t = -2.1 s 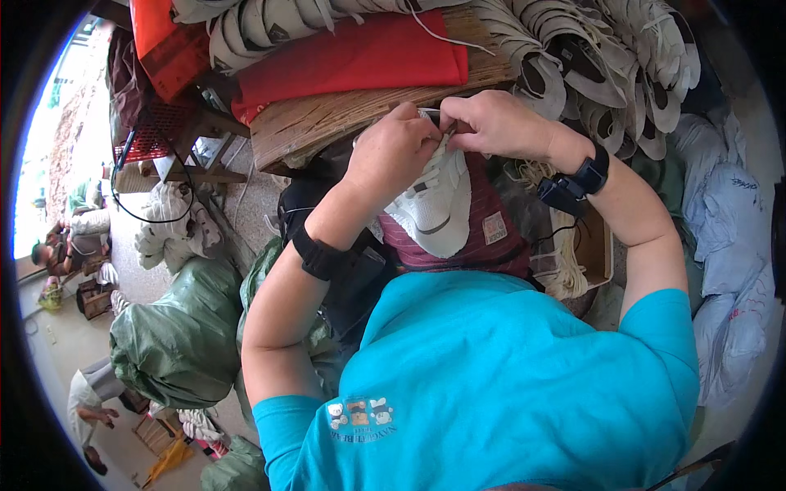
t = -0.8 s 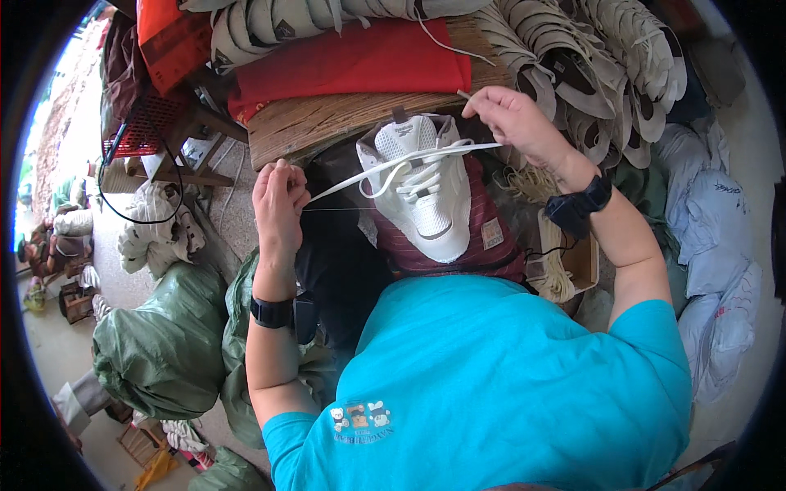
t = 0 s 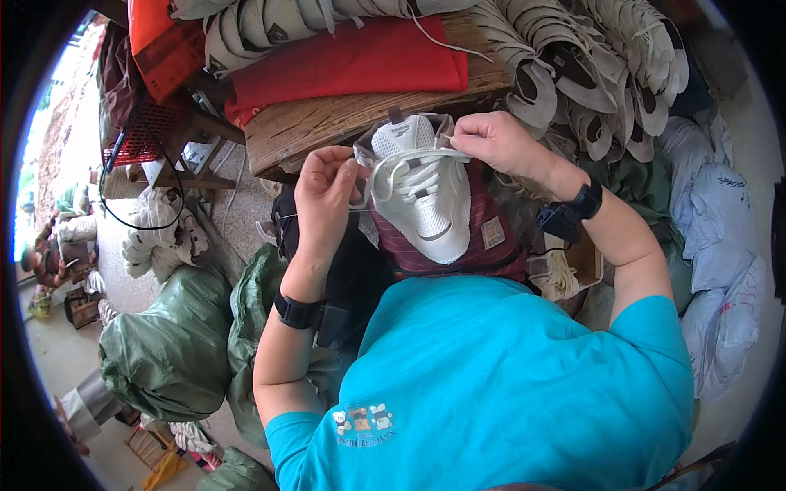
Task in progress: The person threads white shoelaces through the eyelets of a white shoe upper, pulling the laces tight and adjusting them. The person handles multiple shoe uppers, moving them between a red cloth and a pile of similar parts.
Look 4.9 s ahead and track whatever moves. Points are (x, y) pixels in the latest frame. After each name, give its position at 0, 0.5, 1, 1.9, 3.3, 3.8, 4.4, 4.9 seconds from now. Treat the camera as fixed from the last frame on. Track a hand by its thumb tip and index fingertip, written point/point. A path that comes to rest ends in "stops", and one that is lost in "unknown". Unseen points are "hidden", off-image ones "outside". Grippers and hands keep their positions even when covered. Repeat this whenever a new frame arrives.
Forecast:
white shoe upper: (421, 187) (421, 189) (420, 189) (421, 191) (420, 206) (455, 244) (455, 244) hidden
white shoelace: (413, 167) (410, 168) (410, 168) (406, 174) (386, 198) hidden hidden hidden
white shoe upper: hidden hidden hidden hidden (202, 163) (424, 210) (438, 216) (425, 283)
left hand: (350, 161)/(349, 151) (363, 172)/(353, 149) (364, 169)/(368, 148) (377, 135)/(374, 132) (188, 213)/(175, 209) (367, 207)/(376, 188) (402, 130)/(362, 96) (427, 134)/(382, 89)
right hand: (456, 141)/(464, 151) (455, 139)/(463, 137) (444, 138)/(452, 135) (441, 135)/(452, 132) (372, 158)/(359, 135) (455, 111)/(442, 92) (461, 120)/(444, 106) (484, 82)/(454, 56)

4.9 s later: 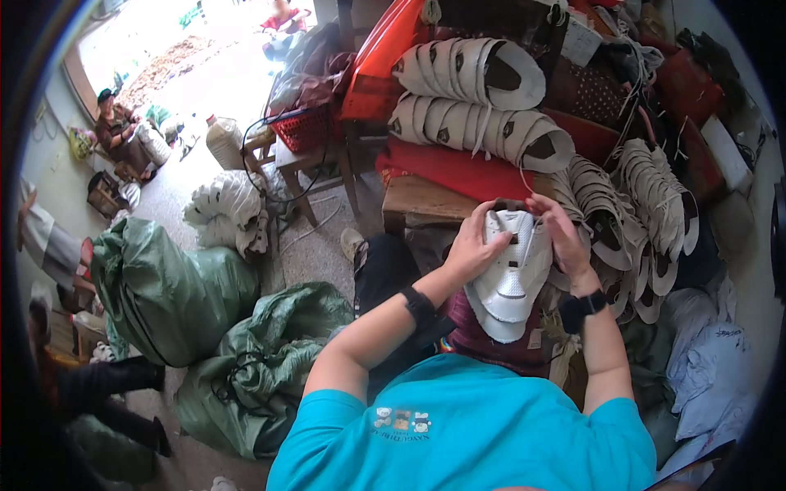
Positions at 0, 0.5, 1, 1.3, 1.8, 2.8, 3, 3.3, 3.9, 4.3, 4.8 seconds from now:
white shoe upper: (511, 268) (501, 279) (489, 270) (488, 274) (482, 271) (486, 264) (486, 264) (486, 264) (486, 264) (486, 264) (501, 264)
white shoelace: hidden hidden hidden hidden (558, 344) (550, 301) (558, 272) (537, 253) (509, 262) (499, 269) (512, 273)
left hand: (508, 235)/(489, 201) (499, 248)/(476, 219) (499, 278)/(454, 227) (499, 277)/(453, 228) (487, 274)/(449, 227) (538, 274)/(542, 251) (538, 280)/(548, 286) (480, 256)/(487, 270) (507, 270)/(500, 284) (495, 273)/(496, 279) (485, 281)/(485, 267)
right hand: (550, 211)/(536, 196) (520, 230)/(514, 221) (536, 265)/(530, 267) (567, 343)/(566, 347) (557, 347)/(559, 352) (550, 292)/(551, 291) (578, 266)/(579, 266) (589, 247)/(590, 250) (512, 261)/(504, 259) (504, 272)/(505, 266) (508, 274)/(513, 269)

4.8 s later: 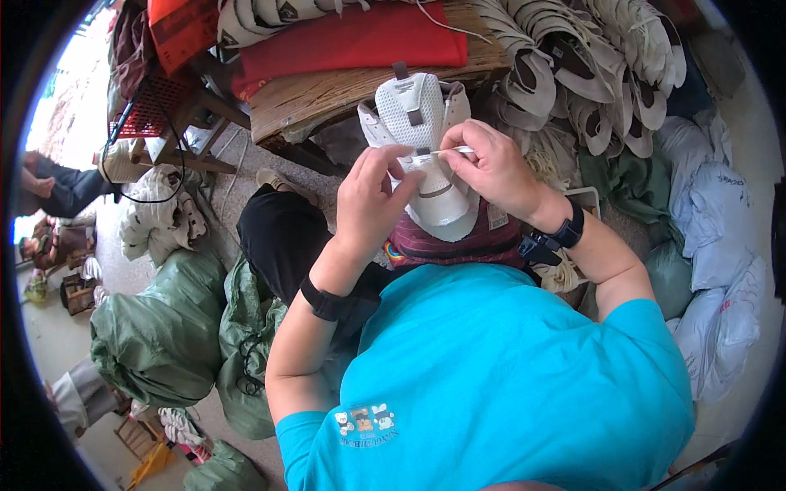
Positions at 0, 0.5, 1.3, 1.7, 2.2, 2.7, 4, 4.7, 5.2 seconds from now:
white shoelace: (452, 151) (455, 154) (451, 152) (444, 153) (447, 152) (359, 187) (454, 156) (415, 166) (426, 156)
left hand: (417, 176)/(410, 157) (426, 178)/(422, 151) (435, 179)/(419, 156) (430, 179)/(415, 153) (410, 165)/(412, 154) (153, 310)/(153, 305) (405, 167)/(397, 170) (395, 168)/(398, 140) (397, 172)/(393, 150)
right hand: (447, 154)/(451, 145) (445, 158)/(450, 151) (436, 159)/(440, 152) (436, 161)/(438, 152) (436, 158)/(434, 148) (494, 178)/(496, 172) (513, 137)/(500, 122) (460, 136)/(451, 152) (452, 153)/(462, 178)

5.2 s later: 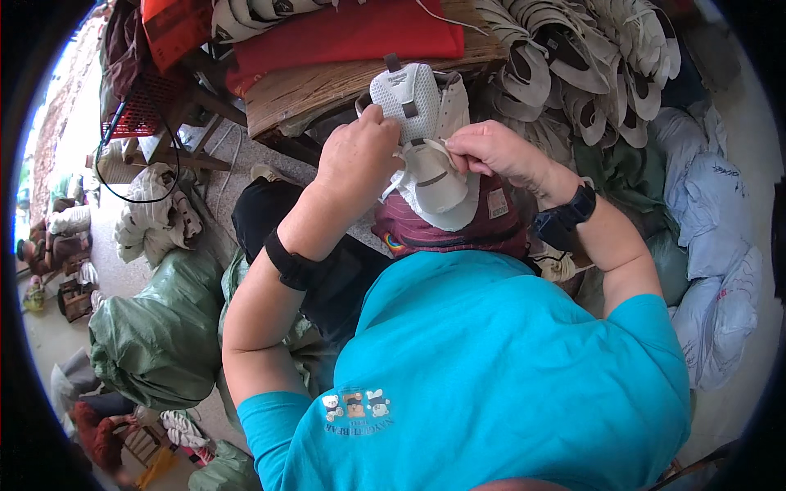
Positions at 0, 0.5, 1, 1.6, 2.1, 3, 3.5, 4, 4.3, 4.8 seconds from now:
white shoe upper: (425, 150) (433, 148) (438, 145) (441, 144) (443, 147) (433, 160) (440, 154) (440, 147) (455, 141) (428, 156)
white shoelace: (424, 147) (442, 141) hidden hidden hidden (430, 73) (473, 104) hidden hidden hidden
left hand: (395, 163)/(390, 142) (414, 161)/(405, 145) (421, 115)/(419, 111) (414, 124)/(404, 117) (418, 126)/(409, 119) (438, 113)/(428, 99) (457, 111)/(448, 102) (468, 106)/(459, 101) (474, 86)/(460, 82) (456, 129)/(457, 109)
right hand: (449, 144)/(460, 168) (464, 135)/(485, 153) (432, 105)/(432, 96) (419, 101)/(420, 96) (421, 106)/(419, 103) (452, 110)/(435, 95) (472, 121)/(457, 100) (478, 110)/(454, 94) (492, 100)/(460, 73) (469, 124)/(446, 112)

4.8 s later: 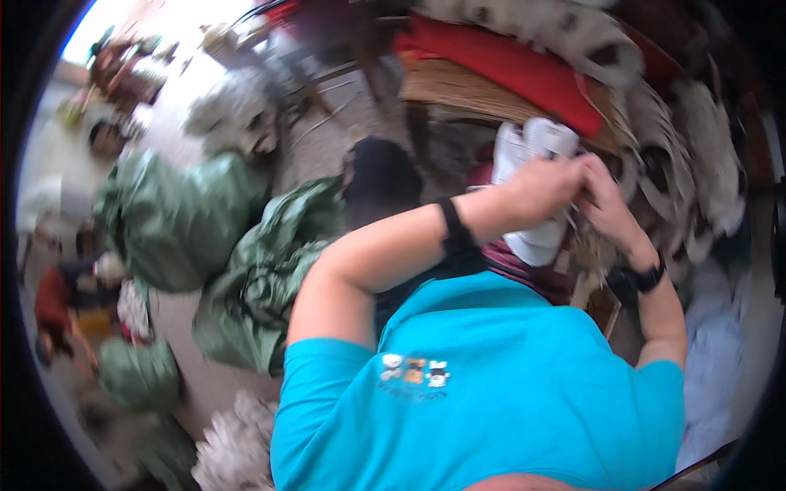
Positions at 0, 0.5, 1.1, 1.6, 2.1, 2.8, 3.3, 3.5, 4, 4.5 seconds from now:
white shoe upper: (536, 196) (536, 196) (536, 196) (544, 191) (546, 185) (546, 185) (546, 185) (546, 185) (542, 186) (550, 189)
white shoelace: hidden (539, 176) (548, 170) (610, 141) (524, 155) (531, 179) (525, 168) (515, 151) (549, 96) (539, 71)
left hand: (569, 190)/(577, 176) (538, 162)/(541, 147) (544, 160)/(552, 165) (556, 177)/(573, 183) (486, 88)/(496, 106) (503, 186)/(495, 182) (482, 141)/(480, 167) (458, 91)/(456, 124) outside outside
right hand: (578, 192)/(569, 173) (565, 174)/(565, 176) (556, 153)/(550, 143) (701, 37)/(699, 28) (584, 188)/(578, 175) (562, 182)/(562, 177) (566, 213)/(571, 212) (576, 206)/(576, 205) (547, 243)/(544, 228) (541, 139)/(528, 113)

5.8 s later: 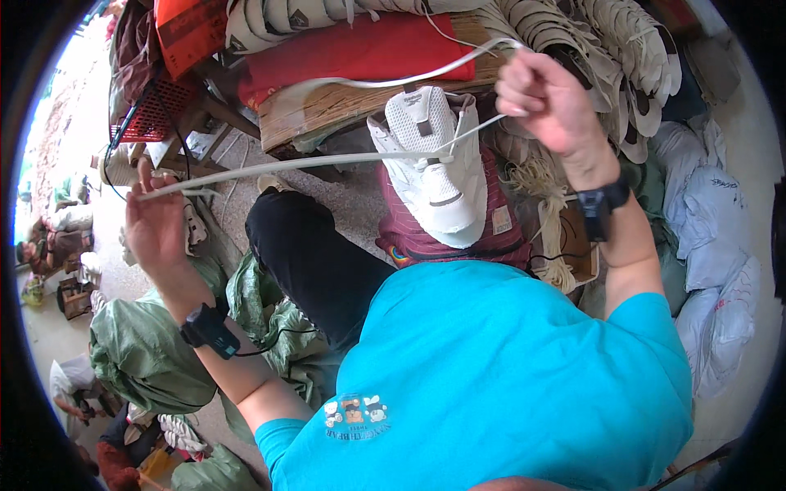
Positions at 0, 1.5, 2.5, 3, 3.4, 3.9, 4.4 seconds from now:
white shoe upper: (434, 167) (434, 167) (435, 165) (437, 165) (439, 164) (455, 174) (444, 163)
white shoelace: (393, 155) (433, 158) (422, 161) (429, 161) (419, 155) (452, 156) (425, 161)
left hand: (126, 197)/(136, 183) (398, 168)/(404, 179) (391, 167)/(394, 141) (406, 162)/(396, 159) (400, 125)/(398, 135) (445, 142)/(444, 132) (404, 94)/(401, 96)
right hand: (522, 51)/(536, 82) (470, 140)/(469, 142) (462, 155)/(465, 146) (466, 154)/(456, 135) (465, 154)/(452, 134) (466, 157)/(461, 131) (464, 144)/(469, 135)

